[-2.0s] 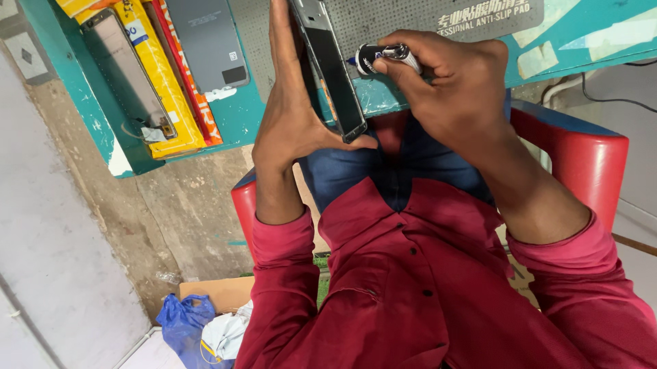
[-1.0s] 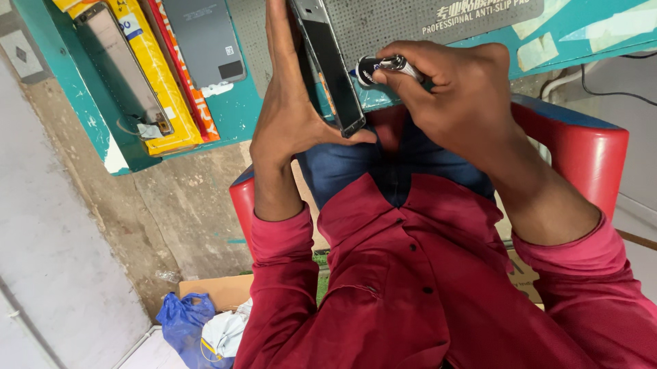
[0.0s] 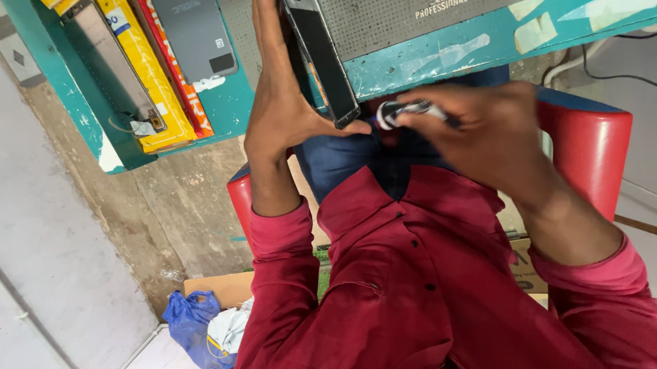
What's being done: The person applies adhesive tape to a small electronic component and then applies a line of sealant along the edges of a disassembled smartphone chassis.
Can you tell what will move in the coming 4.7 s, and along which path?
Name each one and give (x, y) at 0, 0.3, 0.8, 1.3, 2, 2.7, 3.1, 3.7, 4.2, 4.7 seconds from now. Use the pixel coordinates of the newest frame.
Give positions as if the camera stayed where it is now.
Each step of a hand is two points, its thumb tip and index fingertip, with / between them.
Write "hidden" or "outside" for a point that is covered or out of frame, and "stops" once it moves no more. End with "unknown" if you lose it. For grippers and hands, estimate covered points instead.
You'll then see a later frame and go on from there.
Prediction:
smartphone chassis: (320, 51) (304, 63) (285, 10) outside outside outside outside stops
black glue tube with blue nozzle: (409, 113) (530, 31) (510, 11) outside outside outside outside outside outside outside
left hand: (360, 132)/(266, 1) (360, 134)/(240, 8) (369, 75)/outside (389, 68)/(313, 1) (380, 8)/outside (383, 17)/outside (379, 11)/outside (377, 9)/outside (376, 11)/outside (372, 12)/outside
right hand: (403, 113)/(405, 94) (525, 25)/(519, 21) (519, 6)/outside outside outside outside outside outside outside outside

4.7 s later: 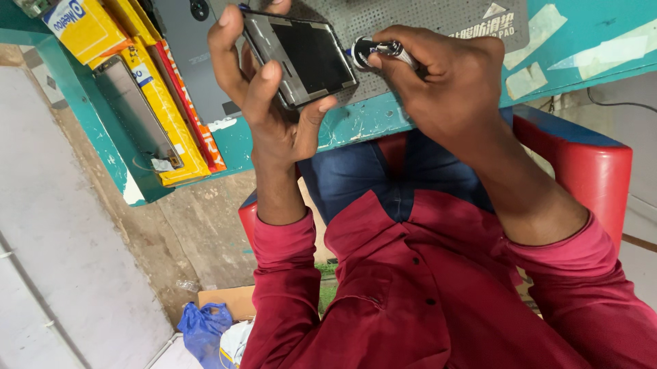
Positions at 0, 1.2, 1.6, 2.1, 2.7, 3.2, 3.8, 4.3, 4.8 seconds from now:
smartphone chassis: (302, 57) (287, 68) (286, 66) (283, 64) (286, 57) (282, 55) stops
black glue tube with blue nozzle: (379, 53) (486, 13) (483, 13) (465, 17) (405, 68) (399, 72) (396, 67) (398, 60) (397, 57)
left hand: (337, 97)/(273, 69) (306, 114)/(221, 76) (305, 111)/(215, 68) (306, 111)/(208, 60) (315, 111)/(211, 43) (314, 109)/(209, 43) (315, 111)/(207, 41) (315, 111)/(209, 38) (316, 108)/(211, 37)
right hand: (374, 52)/(377, 37) (483, 18)/outside (479, 19)/(492, 4) (463, 27)/(470, 1) (403, 73)/(417, 50) (401, 79)/(411, 54) (393, 70)/(405, 46) (398, 65)/(409, 43) (392, 59)/(406, 41)

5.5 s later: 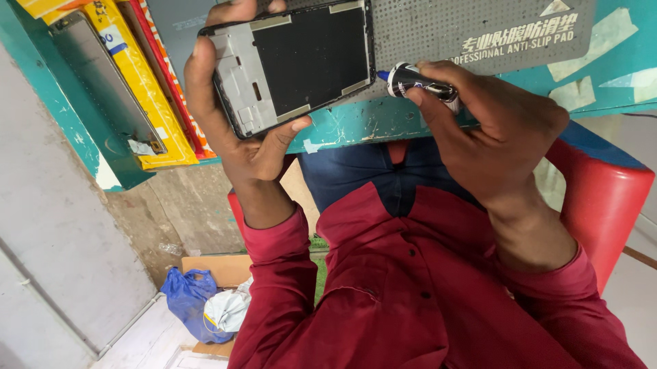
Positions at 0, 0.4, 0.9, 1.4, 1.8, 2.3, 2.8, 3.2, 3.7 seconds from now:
smartphone chassis: (289, 66) (289, 66) (289, 66) (289, 65) (291, 58) (337, 66) (374, 56) stops
black glue tube with blue nozzle: (419, 84) (421, 86) (420, 78) (419, 75) (550, 53) (595, 92) (632, 124) (499, 65) outside
small blue glue cap: outside outside outside outside outside outside outside (243, 10) (244, 37)
right hand: (415, 85)/(430, 64) (415, 89)/(433, 66) (417, 79)/(433, 61) (416, 74)/(431, 53) (553, 73)/(551, 54) outside (640, 138)/(645, 106) (491, 80)/(504, 47) outside

